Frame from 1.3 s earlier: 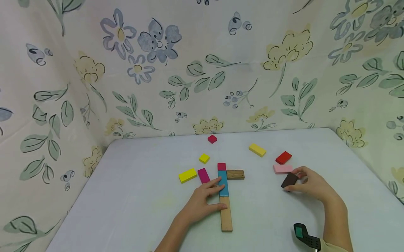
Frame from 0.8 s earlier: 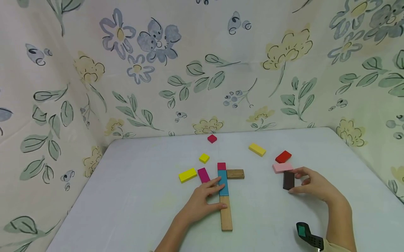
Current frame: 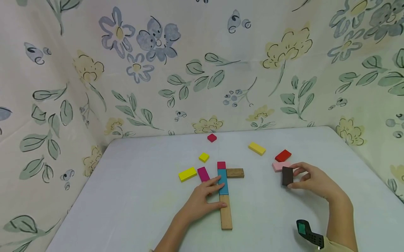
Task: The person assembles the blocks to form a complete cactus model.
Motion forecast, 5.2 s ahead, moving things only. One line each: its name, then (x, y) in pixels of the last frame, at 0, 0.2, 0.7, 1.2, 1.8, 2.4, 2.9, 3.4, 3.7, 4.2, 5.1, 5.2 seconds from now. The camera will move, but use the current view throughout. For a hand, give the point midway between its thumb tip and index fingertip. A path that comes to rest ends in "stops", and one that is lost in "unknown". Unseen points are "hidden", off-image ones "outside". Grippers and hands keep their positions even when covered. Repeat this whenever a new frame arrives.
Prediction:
dark brown block: (287, 176) (285, 174) (276, 170) (270, 167) (259, 165) (251, 161) (246, 158) (246, 160) (245, 160) (243, 160) stops
right hand: (291, 177) (289, 175) (280, 172) (273, 170) (261, 167) (253, 163) (248, 159) (247, 162) (248, 161) (246, 161) stops

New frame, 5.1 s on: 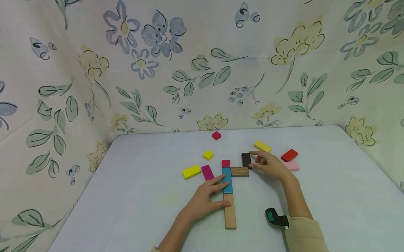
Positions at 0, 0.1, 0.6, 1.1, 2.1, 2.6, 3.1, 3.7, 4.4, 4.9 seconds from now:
light pink block: (292, 166) (292, 166) (292, 166) (292, 166) (288, 166) (288, 166) (285, 165) (279, 163) (278, 163) (273, 158)
right hand: (249, 161) (249, 161) (250, 161) (257, 158) (289, 161) (289, 166) (285, 165) (282, 165) (280, 165) (275, 160)

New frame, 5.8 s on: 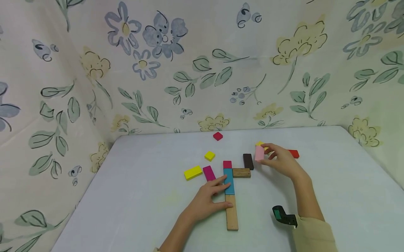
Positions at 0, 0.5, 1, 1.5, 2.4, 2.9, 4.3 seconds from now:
light pink block: (259, 153) (252, 146) (247, 144) (247, 146) stops
right hand: (260, 155) (253, 147) (248, 144) (247, 145) (246, 146) (246, 147) (267, 143)

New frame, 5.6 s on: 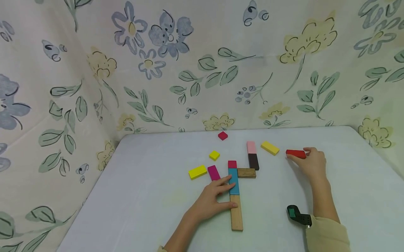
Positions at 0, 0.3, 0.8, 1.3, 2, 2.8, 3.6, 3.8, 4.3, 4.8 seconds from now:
red rectangular block: (295, 154) (296, 154) (293, 152) (293, 152) (291, 152) (276, 146) (260, 147) (258, 147) (249, 150) (244, 152)
right hand: (300, 155) (301, 156) (297, 155) (298, 155) (296, 154) (280, 148) (263, 148) (260, 149) (252, 151) (246, 153)

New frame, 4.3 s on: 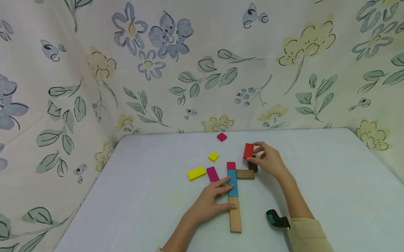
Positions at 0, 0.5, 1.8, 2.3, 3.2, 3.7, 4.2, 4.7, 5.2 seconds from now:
red rectangular block: (248, 151) (243, 153) (232, 152) (231, 153) stops
right hand: (251, 152) (245, 154) (233, 151) (231, 151) (230, 154) (230, 154) (236, 149) (248, 143) (263, 139)

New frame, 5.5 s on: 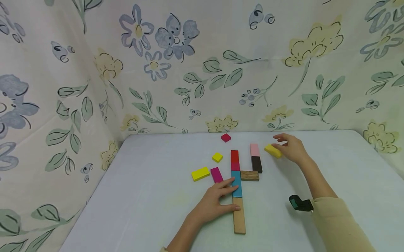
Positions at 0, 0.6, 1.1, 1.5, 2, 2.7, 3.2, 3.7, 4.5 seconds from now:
pale yellow rectangular block: (273, 150) (271, 152) (269, 152) (269, 153) (269, 149) (259, 142) (249, 141) (241, 139) (234, 141)
right hand: (274, 142) (274, 150) (271, 153) (271, 153) (272, 150) (261, 144) (250, 142) (241, 140) (234, 141)

